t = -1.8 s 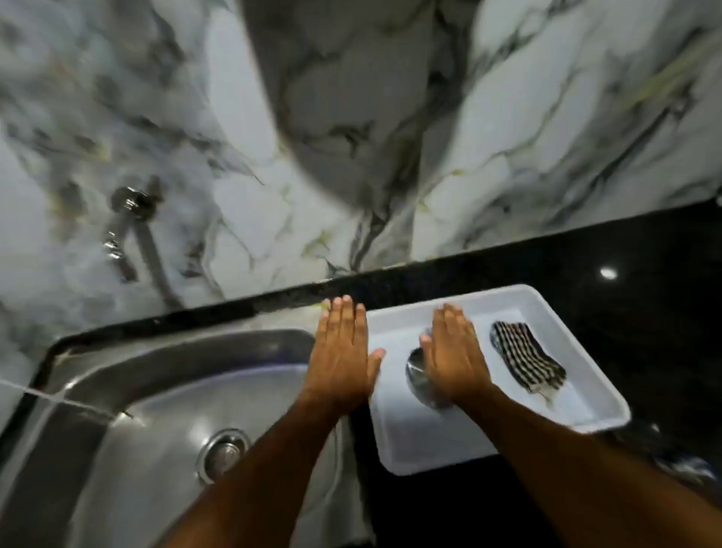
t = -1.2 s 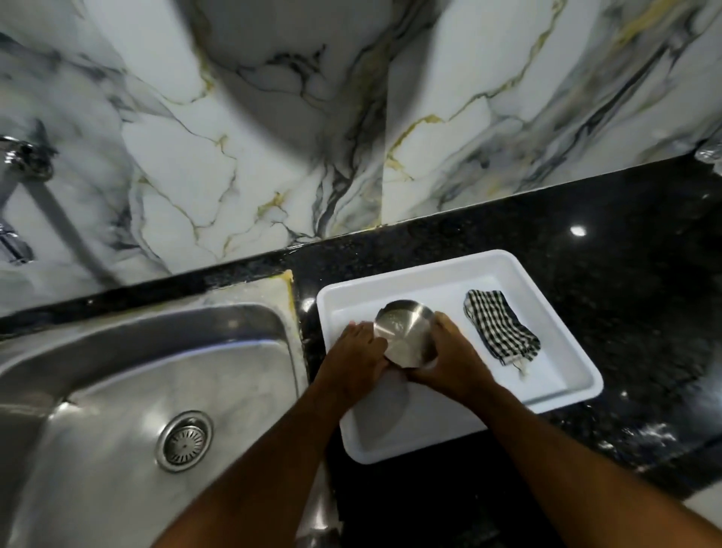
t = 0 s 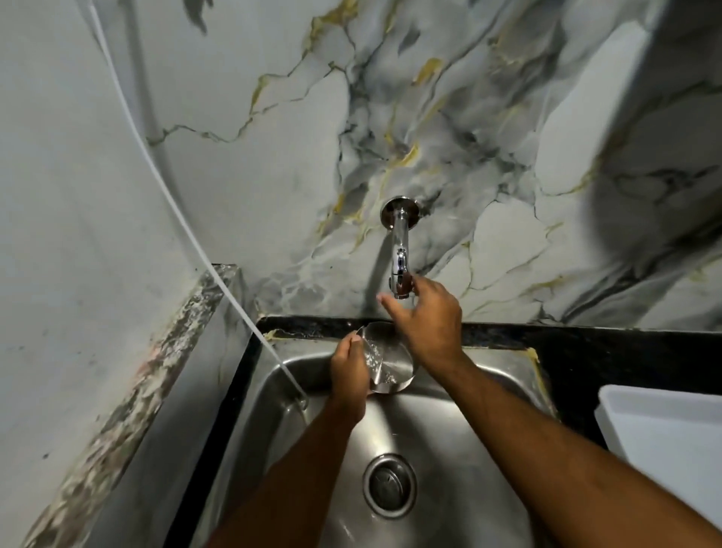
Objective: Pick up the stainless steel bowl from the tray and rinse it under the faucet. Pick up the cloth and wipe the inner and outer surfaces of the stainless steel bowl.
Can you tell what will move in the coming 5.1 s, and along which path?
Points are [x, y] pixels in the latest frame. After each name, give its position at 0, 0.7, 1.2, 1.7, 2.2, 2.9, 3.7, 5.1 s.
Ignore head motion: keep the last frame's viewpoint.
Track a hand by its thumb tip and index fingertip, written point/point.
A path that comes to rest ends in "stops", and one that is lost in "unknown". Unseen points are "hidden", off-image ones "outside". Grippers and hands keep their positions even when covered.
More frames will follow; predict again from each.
stainless steel bowl: [385, 358] [406, 361] [396, 366] [408, 367] [409, 359] [392, 373] [391, 365] [502, 426]
left hand: [357, 339]/[366, 333] [379, 343]/[391, 339] [372, 335]/[383, 336] [377, 348]/[390, 351] [393, 338]/[393, 326] [360, 359]/[363, 360] [362, 365]/[366, 339] [519, 443]/[472, 375]
right hand: [382, 293]/[403, 287] [386, 287]/[397, 287] [385, 287]/[402, 275] [381, 294]/[390, 280] [381, 284]/[390, 274] [376, 281]/[392, 279] [441, 314]/[437, 326] [646, 430]/[630, 394]

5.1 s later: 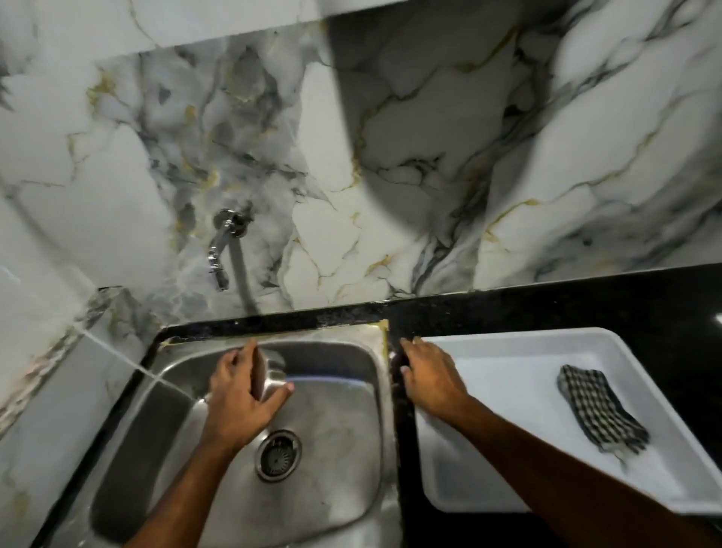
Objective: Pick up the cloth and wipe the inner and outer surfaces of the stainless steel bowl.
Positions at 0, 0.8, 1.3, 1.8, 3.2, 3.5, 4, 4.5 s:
stainless steel bowl: [265, 375] [294, 391] [237, 383] [186, 372] [168, 334] [179, 335] [183, 317] [212, 330]
black and white checkered cloth: [602, 411] [578, 405] [212, 358] [147, 362] [222, 307] [122, 395] [179, 360] [226, 349]
left hand: [288, 388]/[255, 342] [267, 370]/[300, 365] [210, 356]/[252, 345] [157, 349]/[212, 341] [131, 308]/[198, 303] [147, 316]/[207, 314] [154, 315]/[165, 308] [177, 336]/[191, 318]
right hand: [406, 365]/[405, 340] [574, 393]/[574, 392] [256, 371]/[237, 342] [214, 391]/[184, 346] [219, 347]/[195, 316] [174, 390]/[147, 380] [232, 364]/[230, 304] [270, 350]/[280, 314]

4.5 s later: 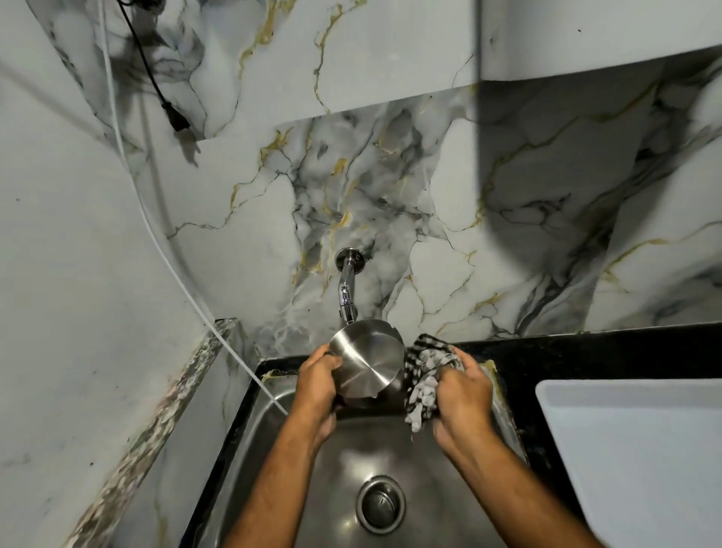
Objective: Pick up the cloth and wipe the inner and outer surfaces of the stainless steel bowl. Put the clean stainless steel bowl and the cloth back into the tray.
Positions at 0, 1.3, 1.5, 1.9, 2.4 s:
stainless steel bowl: [367, 359] [394, 390] [384, 387] [453, 415] [699, 463]
black and white checkered cloth: [426, 375] [432, 364] [427, 390] [565, 459] outside
left hand: [338, 363]/[344, 347] [371, 359]/[374, 379] [359, 357]/[363, 378] [426, 380]/[426, 403] [651, 435]/[650, 444]
right hand: [436, 381]/[439, 346] [454, 384]/[418, 349] [445, 421]/[416, 372] [569, 458]/[549, 411] outside

